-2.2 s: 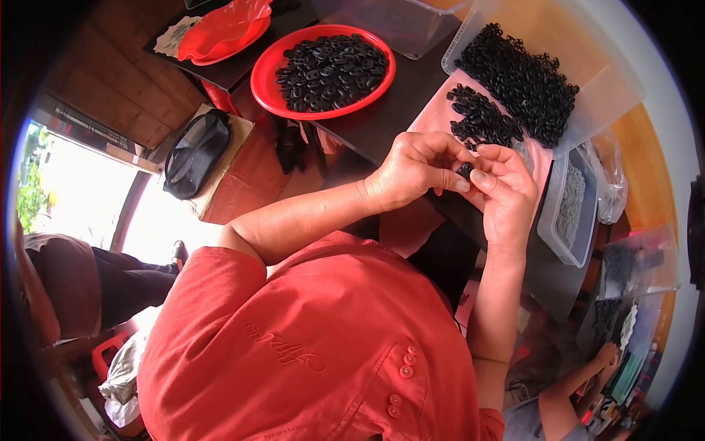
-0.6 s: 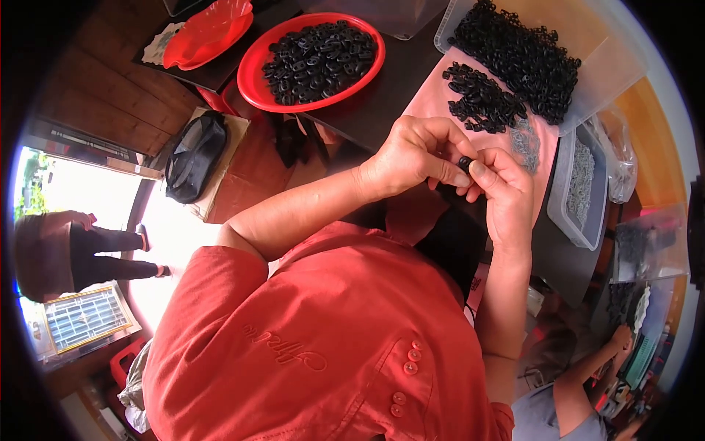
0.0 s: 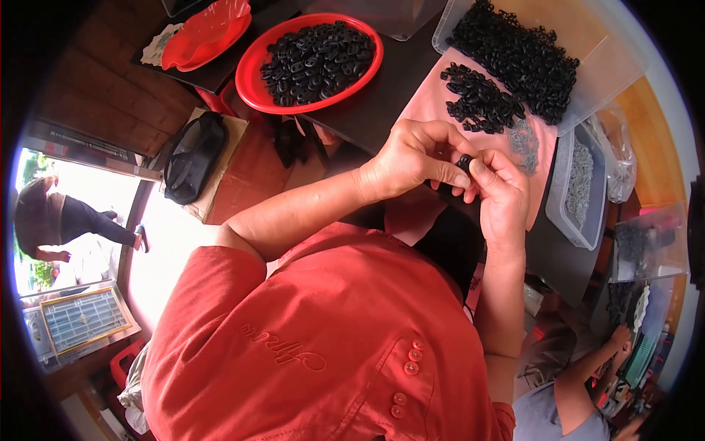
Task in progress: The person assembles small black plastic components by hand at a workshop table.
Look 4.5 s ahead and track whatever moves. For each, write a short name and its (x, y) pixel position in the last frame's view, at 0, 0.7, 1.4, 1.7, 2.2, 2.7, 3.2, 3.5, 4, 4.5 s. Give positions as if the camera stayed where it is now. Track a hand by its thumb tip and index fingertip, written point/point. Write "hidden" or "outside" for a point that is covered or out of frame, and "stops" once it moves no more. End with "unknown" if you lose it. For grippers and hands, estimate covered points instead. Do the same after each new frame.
black oval plastic piece: (465, 163) (470, 170) (466, 168) (473, 161) (472, 161) (463, 142) hidden hidden hidden (450, 141)
left hand: (465, 177)/(472, 160) (473, 186)/(474, 172) (472, 182)/(469, 167) (467, 169)/(467, 162) (464, 164)/(464, 165) (456, 139)/(458, 146) (453, 124)/(454, 132) (445, 116)/(447, 121) (446, 127)/(449, 132) (440, 135)/(442, 142)
right hand: (476, 158)/(467, 165) (482, 163)/(470, 171) (481, 161)/(466, 164) (485, 161)/(475, 165) (479, 163)/(476, 159) (473, 148)/(468, 153) (463, 129)/(461, 133) (452, 122)/(456, 124) (464, 134)/(461, 141) (463, 147)/(461, 156)

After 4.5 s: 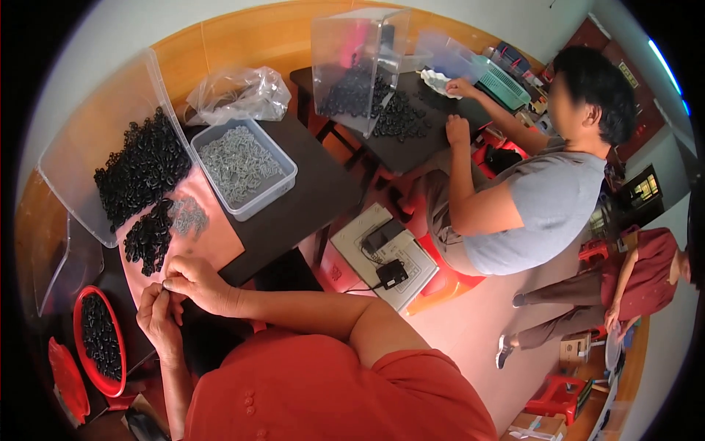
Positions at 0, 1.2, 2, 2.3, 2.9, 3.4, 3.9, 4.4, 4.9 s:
black oval plastic piece: (164, 287) (169, 287) hidden hidden (172, 270) (176, 260) (174, 271) (174, 277) (177, 281)
left hand: (160, 291)/(167, 290) (167, 293)/(175, 290) (185, 276)/(189, 274) (173, 281)/(177, 272) (168, 280)/(174, 279) (168, 279)/(175, 280) (169, 279)/(176, 279) (178, 283)/(169, 271) (185, 288)/(174, 273)
right hand: (168, 281)/(174, 285) (171, 281)/(173, 281) (187, 257)/(189, 260) (185, 257)/(183, 257) (174, 267)/(176, 269) (175, 254)/(179, 261) (173, 265)/(178, 269) stops

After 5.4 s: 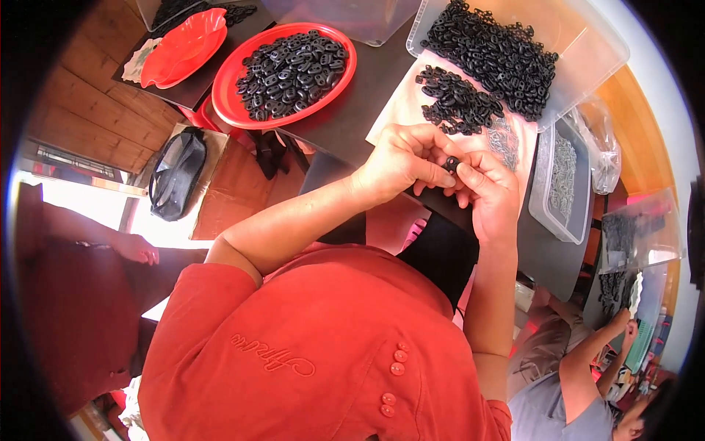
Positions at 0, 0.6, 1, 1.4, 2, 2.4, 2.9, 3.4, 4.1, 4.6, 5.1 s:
black oval plastic piece: (451, 164) (450, 165) (446, 167) (452, 169) (451, 175) (450, 178) (463, 176) (477, 173) (324, 45) hidden hidden
left hand: (450, 180)/(455, 158) (449, 181)/(455, 157) (447, 185)/(453, 165) (448, 181)/(455, 162) (452, 191)/(457, 173) (454, 193)/(460, 172) (466, 196)/(470, 173) (480, 189)/(479, 171) (327, 58)/(329, 46) (474, 148)/(476, 143) (471, 165)/(475, 157)
right hand: (462, 163)/(455, 166) (464, 162)/(455, 170) (459, 164)/(453, 170) (462, 167)/(457, 174) (462, 171)/(458, 178) (459, 177)/(456, 181) (476, 170)/(466, 177) (490, 169)/(480, 178) (482, 179)/(489, 170) (463, 206)/(471, 195) (465, 208)/(471, 196)

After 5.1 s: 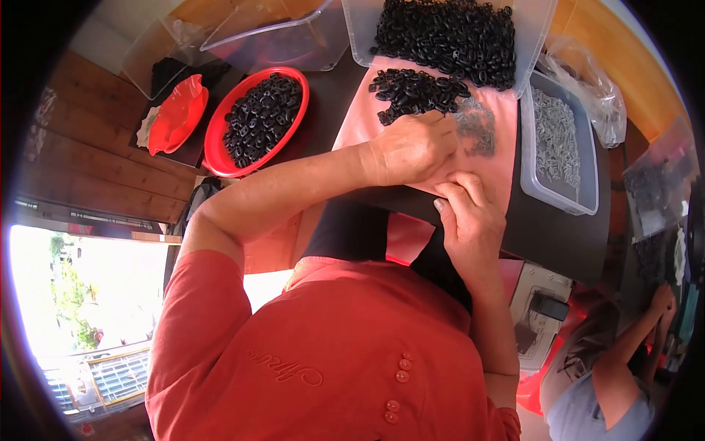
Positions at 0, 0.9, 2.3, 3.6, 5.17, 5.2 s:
left hand: (445, 157)/(446, 147) (437, 133)/(442, 137) (413, 155)/(426, 166) (416, 149)/(418, 153) (410, 152)/(409, 158) (411, 152)/(409, 158)
right hand: (444, 204)/(445, 190) (450, 141)/(452, 130) (432, 160)/(435, 157) (430, 148)/(433, 148) stops

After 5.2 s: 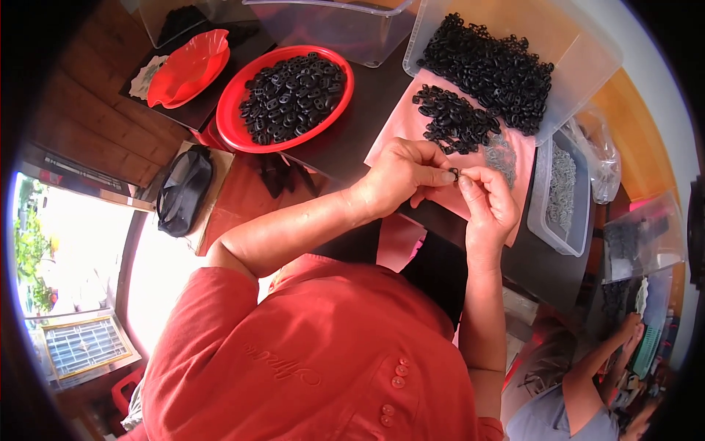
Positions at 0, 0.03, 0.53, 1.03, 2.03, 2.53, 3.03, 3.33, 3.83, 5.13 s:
small black plastic insert: (454, 173) (453, 174) (448, 176) (448, 179) (443, 169) (441, 163) (440, 165) (439, 158) (448, 159) hidden
black oval plastic piece: hidden hidden hidden hidden hidden hidden hidden (475, 138) (463, 160) (454, 187)
left hand: (450, 173)/(447, 178) (450, 174)/(446, 178) (444, 179)/(442, 181) (444, 179)/(442, 179) (445, 171)/(442, 174) (440, 162)/(436, 168) (439, 165)/(435, 170) (438, 157)/(435, 165) (447, 158)/(443, 165) (451, 201)/(460, 179)
right hand: (464, 177)/(466, 175) (464, 177)/(466, 175) (457, 180)/(458, 178) (456, 183)/(461, 181) (453, 170)/(455, 173) (470, 123)/(471, 114) (467, 120)/(468, 113) (479, 139)/(474, 138) (470, 161)/(465, 163) (462, 183)/(454, 184)

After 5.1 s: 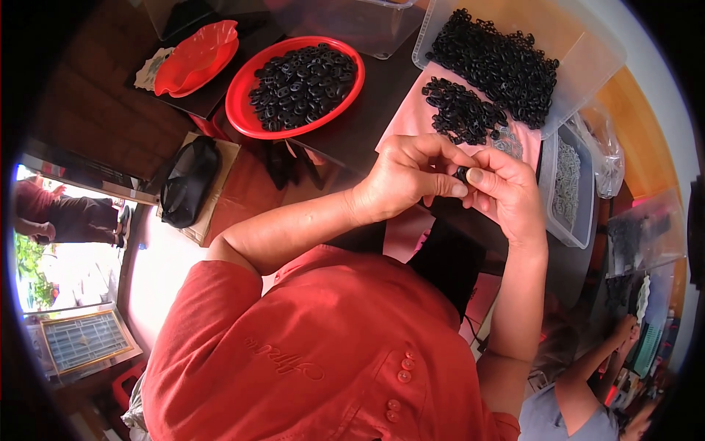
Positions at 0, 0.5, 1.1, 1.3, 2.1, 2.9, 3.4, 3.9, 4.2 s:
black oval plastic piece: (463, 174) (465, 186) (424, 175) hidden hidden hidden hidden hidden hidden
left hand: (461, 188)/(469, 166) (463, 205)/(469, 182) (419, 181)/(413, 167) (332, 93)/(330, 76) (479, 167)/(478, 162) (479, 169)/(481, 162) (497, 166)/(494, 161) (513, 178)/(510, 172) (506, 178)/(503, 184)
right hand: (470, 171)/(463, 172) (475, 177)/(463, 187) (439, 176)/(432, 182) (482, 174)/(479, 175) (520, 192)/(514, 191) (512, 188)/(511, 184) (517, 181)/(516, 181) (526, 172)/(524, 160) (516, 181)/(514, 169)

